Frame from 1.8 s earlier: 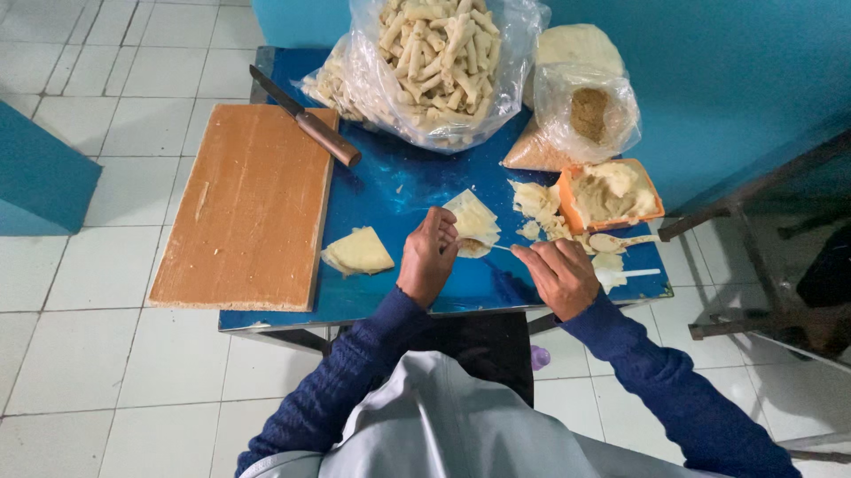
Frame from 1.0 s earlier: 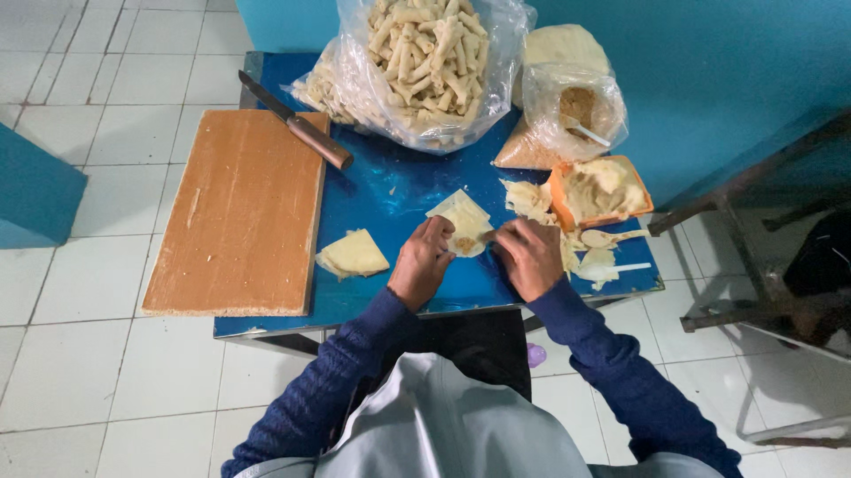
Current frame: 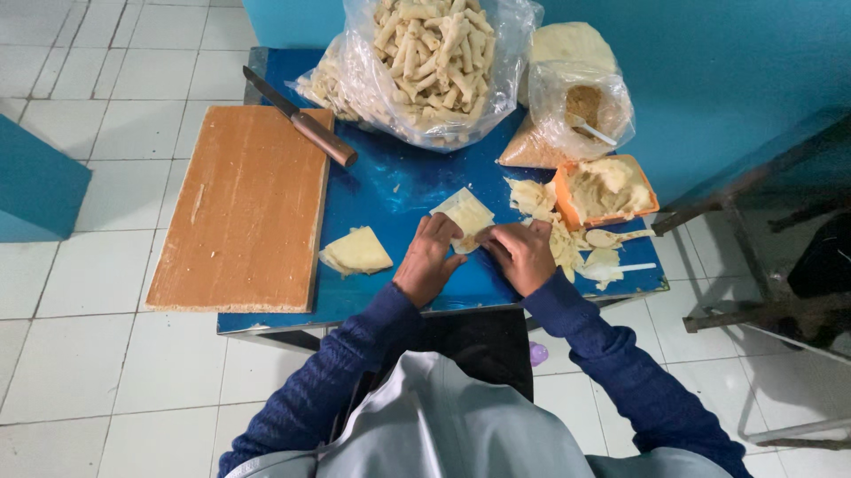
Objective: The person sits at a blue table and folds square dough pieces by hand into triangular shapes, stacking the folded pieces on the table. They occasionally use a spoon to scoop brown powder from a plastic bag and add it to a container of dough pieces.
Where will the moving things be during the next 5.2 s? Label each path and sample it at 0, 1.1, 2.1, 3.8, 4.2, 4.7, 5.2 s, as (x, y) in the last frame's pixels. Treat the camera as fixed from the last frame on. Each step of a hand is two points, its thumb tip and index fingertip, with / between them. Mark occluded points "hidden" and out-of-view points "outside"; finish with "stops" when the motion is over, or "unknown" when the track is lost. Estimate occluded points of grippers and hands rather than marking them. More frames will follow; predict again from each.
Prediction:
thin dough wrapper: hidden hidden hidden (467, 215) (469, 216) (446, 247) (440, 251)
left hand: (464, 262)/(462, 233) (467, 233)/(466, 227) (455, 234)/(452, 215) (457, 213)/(435, 195) (451, 193)/(448, 185) (427, 237)/(419, 228) (417, 274)/(401, 237)
right hand: (484, 240)/(482, 237) (470, 240)/(472, 231) (475, 232)/(470, 222) outside (593, 115)/(594, 118) (613, 118)/(611, 120) (611, 126)/(609, 121)

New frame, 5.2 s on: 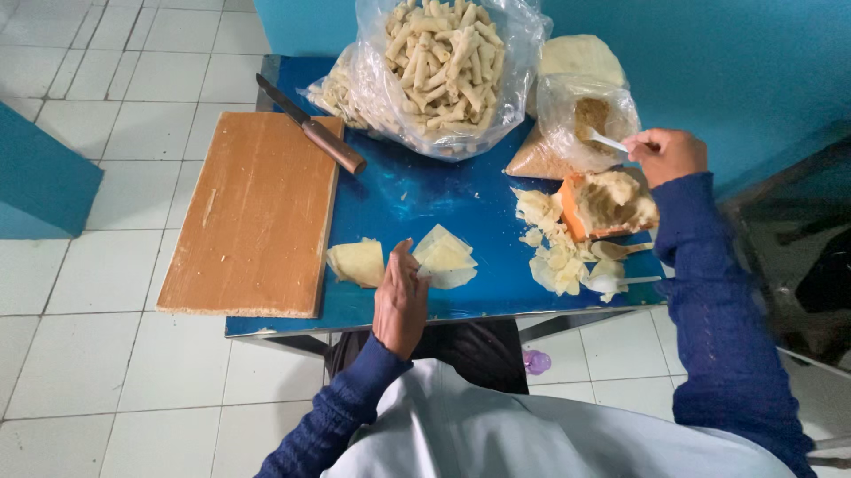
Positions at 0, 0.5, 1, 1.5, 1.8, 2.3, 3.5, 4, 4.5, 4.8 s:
white plastic spoon: (606, 141) (621, 143) (622, 147) (475, 257) (472, 266) (563, 195) (605, 150) stops
left hand: (423, 278)/(408, 241) (425, 277)/(408, 239) (426, 273)/(409, 237) (429, 275)/(411, 238) (433, 274)/(418, 238) (432, 271)/(426, 236) (445, 291)/(440, 253) (447, 288)/(444, 265) (436, 272)/(443, 267) (436, 261)/(443, 257)
right hand: (617, 136)/(616, 130) (641, 142)/(643, 147) (651, 158)/(648, 151) (509, 256)/(507, 251) (511, 270)/(503, 263) (599, 212)/(598, 210) (475, 280)/(470, 266) (469, 265)/(470, 259) (462, 256)/(464, 252) (461, 259)/(457, 254)

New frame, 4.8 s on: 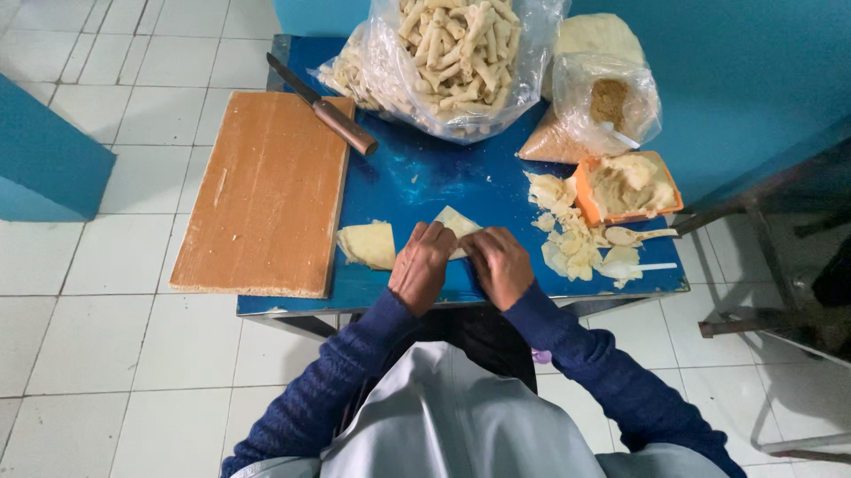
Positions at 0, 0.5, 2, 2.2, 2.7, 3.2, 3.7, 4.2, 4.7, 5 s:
thin dough wrapper: (456, 235) (458, 236) (457, 237) (456, 238) (454, 237) (487, 116) hidden hidden hidden hidden
left hand: (445, 250)/(451, 245) (449, 274)/(452, 255) (449, 248)/(451, 236) (433, 246)/(438, 227) (435, 247)/(432, 224) (430, 243)/(439, 227) (441, 239)/(427, 224) (439, 234)/(433, 234) (435, 240)/(421, 224) (439, 224)/(432, 221)
right hand: (469, 248)/(466, 242) (466, 262)/(463, 253) (477, 252)/(464, 239) (480, 256)/(463, 239) (474, 231)/(446, 200) (496, 103)/(491, 64) (625, 102)/(628, 103) (636, 130)/(639, 136) (638, 118)/(639, 118) (635, 118)/(634, 115)

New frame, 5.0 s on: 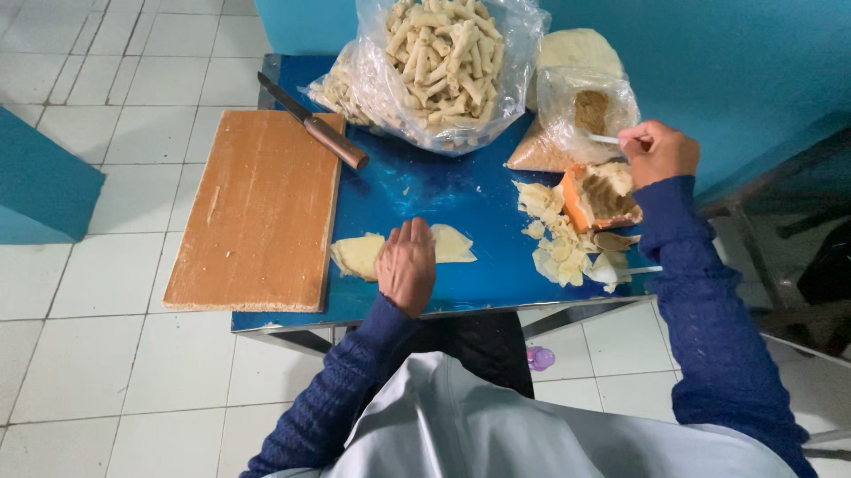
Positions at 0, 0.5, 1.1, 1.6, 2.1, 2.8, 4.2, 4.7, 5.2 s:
white plastic spoon: (602, 139) (617, 131) (476, 270) (478, 279) (626, 123) (614, 147) stops
thin dough wrapper: (449, 244) (474, 251) (444, 268) stops
left hand: (432, 234)/(425, 232) (459, 244)/(451, 230) (422, 283)/(407, 253) (425, 286)/(418, 263) (423, 286)/(421, 264) (423, 277)/(416, 247) (445, 293)/(446, 277) (439, 266)/(438, 267) (442, 271)/(439, 271)
right hand: (617, 127)/(617, 124) (651, 136)/(651, 131) (512, 269)/(508, 262) (518, 284)/(508, 279) (663, 150)/(657, 149) (483, 278)/(488, 277) (467, 276)/(466, 271) (462, 273)/(455, 267) (456, 279)/(456, 268)

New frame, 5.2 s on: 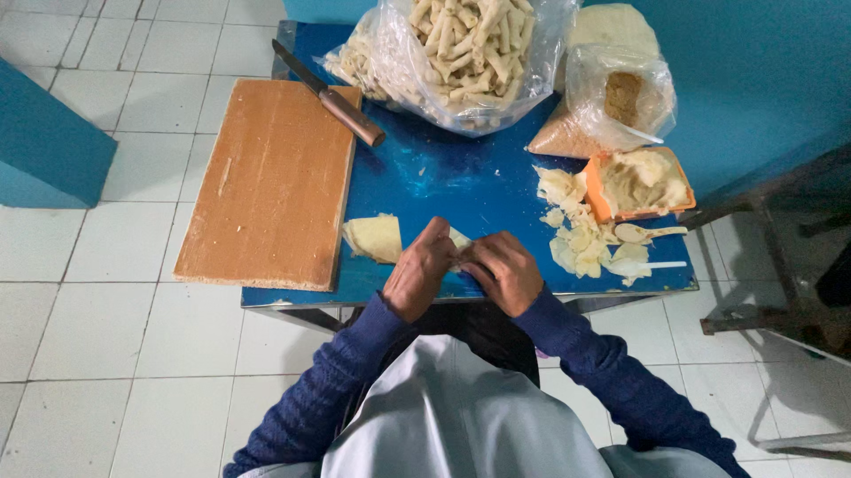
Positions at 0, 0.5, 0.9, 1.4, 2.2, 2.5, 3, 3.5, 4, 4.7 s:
white plastic spoon: (642, 134) (642, 134) (642, 134) (642, 134) (642, 134) (635, 133) (634, 134) (654, 122) (477, 237) (483, 251)
thin dough wrapper: (459, 250) (456, 251) (455, 250) (460, 231) hidden hidden hidden hidden hidden hidden
left hand: (453, 255)/(450, 255) (450, 247)/(449, 247) (440, 286)/(449, 256) (451, 294)/(457, 264) (457, 297)/(465, 265) (447, 284)/(447, 257) (430, 263)/(423, 251) (420, 265)/(431, 243) (435, 267)/(425, 238) (440, 265)/(427, 254)
right hand: (467, 264)/(467, 253) (465, 254)/(468, 244) (473, 264)/(463, 244) (478, 237)/(454, 205) (654, 47)/(641, 36) (643, 131)/(648, 131) (651, 128)/(649, 128) (696, 139)/(688, 139) (518, 241)/(516, 235) (522, 250)/(514, 245)

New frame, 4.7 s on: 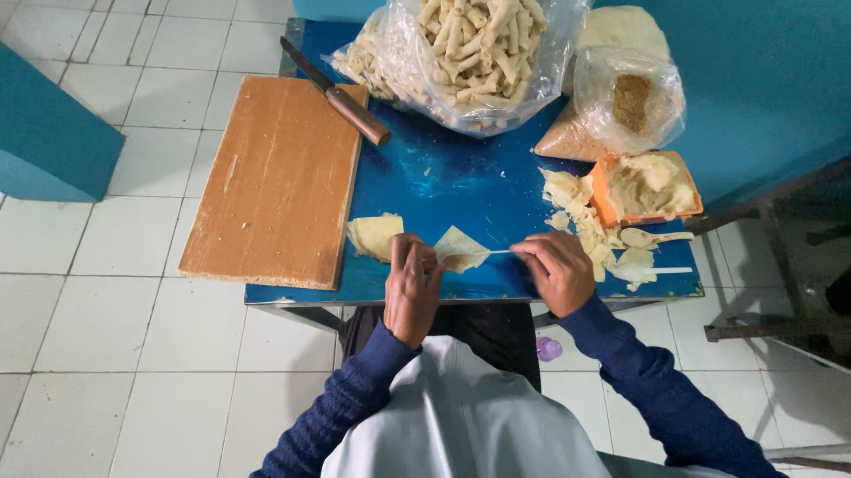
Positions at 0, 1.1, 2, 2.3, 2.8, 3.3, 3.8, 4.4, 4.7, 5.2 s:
white plastic spoon: (487, 252) (652, 134) stops
thin dough wrapper: (460, 251) (462, 251) (459, 251) (458, 248) (459, 246) (457, 243) (457, 243) (452, 235) (449, 222) (448, 215)
stack of dough wrappers: (374, 236) (374, 236) (374, 236) (374, 236) (374, 236) (374, 236) (374, 236) (393, 239) stops
left hand: (443, 265)/(431, 255) (444, 255)/(445, 246) (453, 278)/(451, 254) (456, 271)/(452, 258) (443, 254)/(448, 250) (448, 254)/(449, 253) (445, 250)/(443, 247) (385, 241)/(386, 221) (392, 241)/(380, 217) (398, 240)/(388, 215)
right hand: (525, 252)/(518, 247) (494, 252)/(498, 247) (476, 266)/(472, 256) (477, 252)/(475, 249) (467, 257)/(464, 247) (462, 258)/(464, 249) (458, 250)/(461, 241) (476, 242)/(450, 213) (478, 222)/(435, 192) (455, 214)/(437, 182)

